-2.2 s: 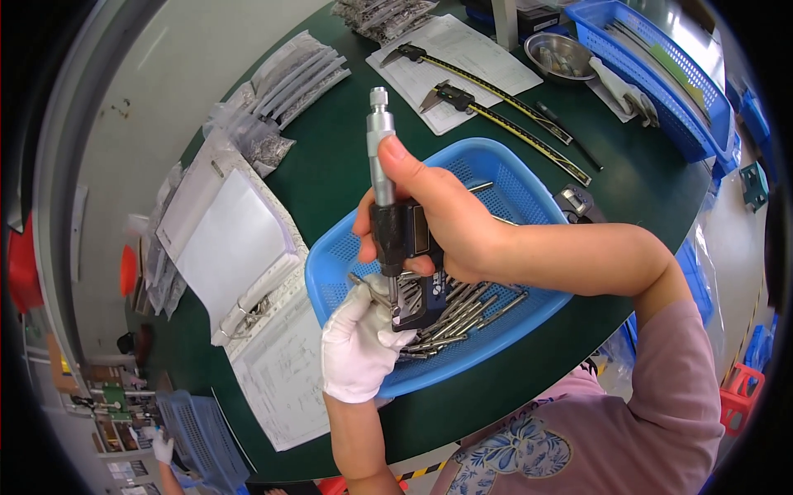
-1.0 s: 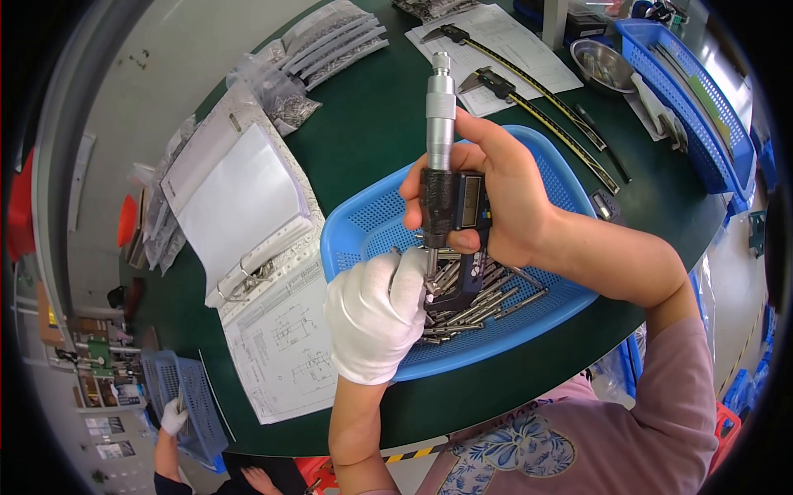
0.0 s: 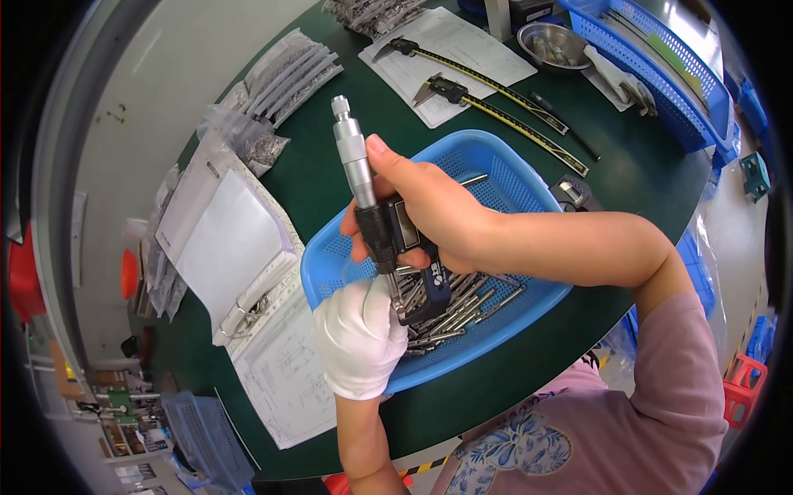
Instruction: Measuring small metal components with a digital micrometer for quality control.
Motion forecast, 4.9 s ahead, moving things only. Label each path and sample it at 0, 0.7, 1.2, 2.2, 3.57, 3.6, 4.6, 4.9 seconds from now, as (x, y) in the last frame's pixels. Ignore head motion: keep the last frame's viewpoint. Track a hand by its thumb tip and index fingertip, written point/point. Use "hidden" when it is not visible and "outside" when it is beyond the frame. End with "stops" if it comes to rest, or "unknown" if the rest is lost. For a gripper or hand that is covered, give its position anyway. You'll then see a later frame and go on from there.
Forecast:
digital micrometer: (382, 225) (391, 171) (392, 178) (393, 216) (389, 214) (388, 213) (394, 211) (394, 213)
left hand: (384, 305)/(385, 281) (378, 280)/(368, 281) (359, 254)/(352, 253) (351, 271)/(374, 279) (355, 279)/(379, 281) (355, 279)/(378, 282) (372, 301)/(378, 265) (372, 305)/(378, 267)
right hand: (366, 141)/(354, 234) (405, 105)/(363, 165) (401, 115)/(362, 173) (395, 123)/(364, 227) (390, 124)/(357, 226) (393, 122)/(356, 222) (394, 133)/(360, 211) (394, 135)/(361, 213)

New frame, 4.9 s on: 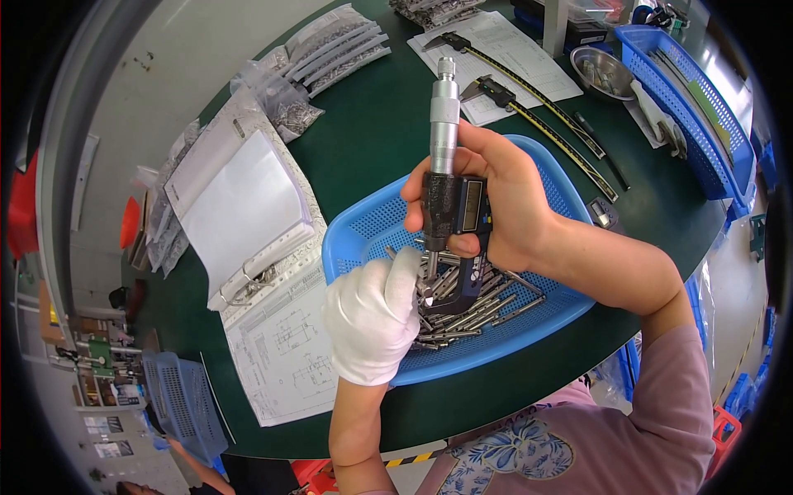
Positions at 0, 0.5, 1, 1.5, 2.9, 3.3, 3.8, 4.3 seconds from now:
digital micrometer: (446, 200) (443, 202) (442, 205) (435, 203) (450, 167) (448, 194) (452, 200) (448, 202)
small steel rod: hidden hidden hidden hidden (359, 242) (398, 265) (409, 271) (408, 272)
left hand: (393, 291)/(411, 254) (397, 290)/(412, 253) (399, 290)/(412, 254) (398, 291)/(413, 255) (361, 236)/(366, 240) (378, 250)/(396, 258) (391, 256)/(412, 264) (390, 261)/(412, 264)
right hand: (459, 123)/(412, 194) (454, 112)/(408, 201) (446, 115)/(406, 209) (441, 116)/(402, 206) (470, 96)/(420, 160) (468, 106)/(414, 194) (476, 107)/(416, 201) (476, 108)/(412, 209)

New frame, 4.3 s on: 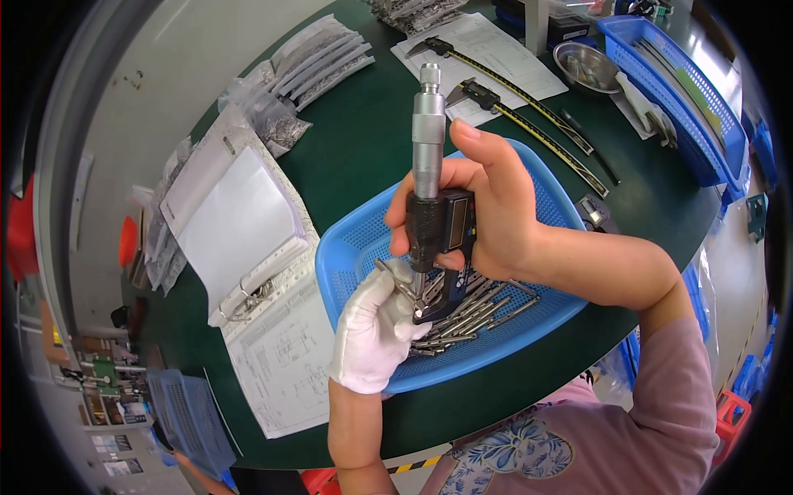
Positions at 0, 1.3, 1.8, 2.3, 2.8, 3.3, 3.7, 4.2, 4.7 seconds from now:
digital micrometer: (431, 213) (428, 204) (427, 210) (427, 210) (429, 211) (424, 216) (435, 160) (449, 139) (448, 136)
small steel rod: (399, 282) (399, 291) (415, 297) (415, 299) (415, 302) (410, 306) hidden hidden hidden
pile of steel rods: (461, 312) (461, 312) (461, 312) (461, 312) (461, 312) (461, 312) (461, 312) (469, 277) (465, 277)
left hand: (381, 272)/(402, 273) (388, 286)/(391, 272) (398, 298)/(406, 269) (400, 295)/(406, 270) (400, 295)/(409, 269) (395, 302)/(407, 268) (380, 274)/(380, 266) (458, 317)/(438, 280) (459, 282)/(460, 262)
right hand: (453, 117)/(397, 221) (440, 127)/(395, 199) (434, 134)/(394, 208) (435, 131)/(394, 207) (427, 124)/(399, 217) (422, 130)/(392, 221) (456, 82)/(403, 154) (486, 67)/(415, 126) (478, 68)/(431, 121)

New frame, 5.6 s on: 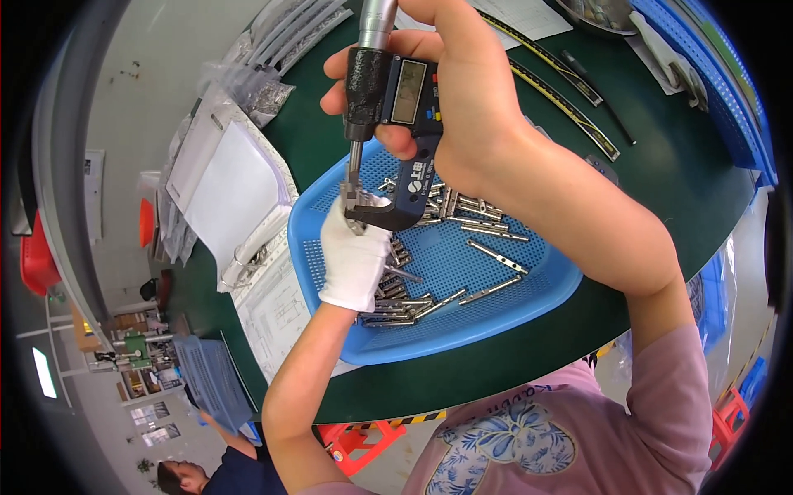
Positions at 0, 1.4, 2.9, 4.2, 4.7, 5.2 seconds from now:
digital micrometer: (378, 89) (421, 71) (392, 141) (345, 214) (356, 188) (346, 193)
small steel rod: hidden hidden (323, 206) (312, 229) (329, 246) (330, 250)
left hand: (387, 205)/(379, 204) (391, 208)/(377, 203) (302, 193)/(336, 201) (312, 217)/(328, 218) (325, 244)/(352, 256) (326, 251)/(352, 259)
right hand: outside/(348, 62) outside/(367, 40) (365, 72)/(362, 130) (348, 85)/(311, 219) (357, 72)/(321, 199) (352, 77)/(312, 210)

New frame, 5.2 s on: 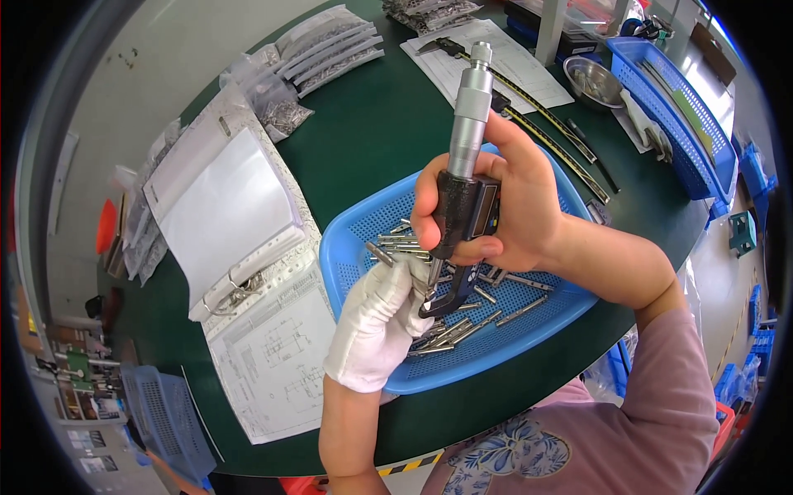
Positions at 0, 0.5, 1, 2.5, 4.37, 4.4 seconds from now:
digital micrometer: (462, 198) (455, 201) (442, 213) (449, 198) (464, 132) (461, 131)
small steel rod: (396, 266) (401, 272) (402, 281) (419, 293) hidden hidden
left hand: (394, 266)/(420, 277) (393, 269)/(420, 274) (377, 254)/(407, 231) (404, 287)/(420, 252) (396, 250)/(396, 246) (397, 248)/(394, 244)
right hand: (482, 101)/(426, 209) (485, 101)/(412, 219) (456, 120)/(401, 232) (469, 110)/(410, 202) (488, 76)/(435, 118) (487, 77)/(435, 119)

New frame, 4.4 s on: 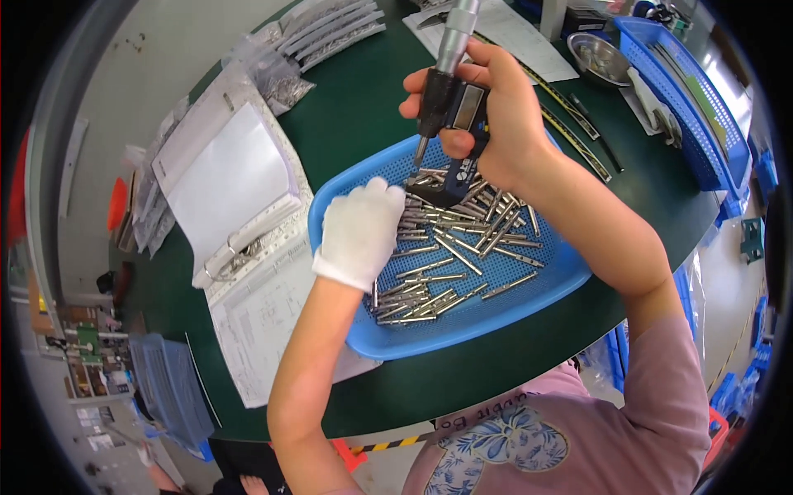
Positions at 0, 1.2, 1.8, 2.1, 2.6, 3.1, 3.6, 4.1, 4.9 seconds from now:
digital micrometer: (446, 99) (437, 146) (433, 153) (431, 155) (427, 158) (421, 163) (425, 151) (427, 157) (428, 158)
small steel rod: hidden (378, 224) (384, 227) (384, 230) (387, 230) (386, 234) (346, 225) (403, 251) (409, 250)
left hand: (392, 215)/(389, 211) (361, 217)/(386, 223) (370, 220)/(395, 226) (371, 219)/(394, 224) (373, 223)/(394, 227) (367, 228)/(386, 219) (342, 219)/(363, 223) (394, 235)/(402, 213) (395, 248)/(407, 215)
right hand: (472, 47)/(420, 88) (457, 58)/(397, 154) (448, 73)/(395, 167) (450, 71)/(392, 167) (435, 74)/(388, 174) (428, 79)/(383, 181) (443, 70)/(391, 151) (440, 78)/(390, 161) (434, 71)/(390, 172)

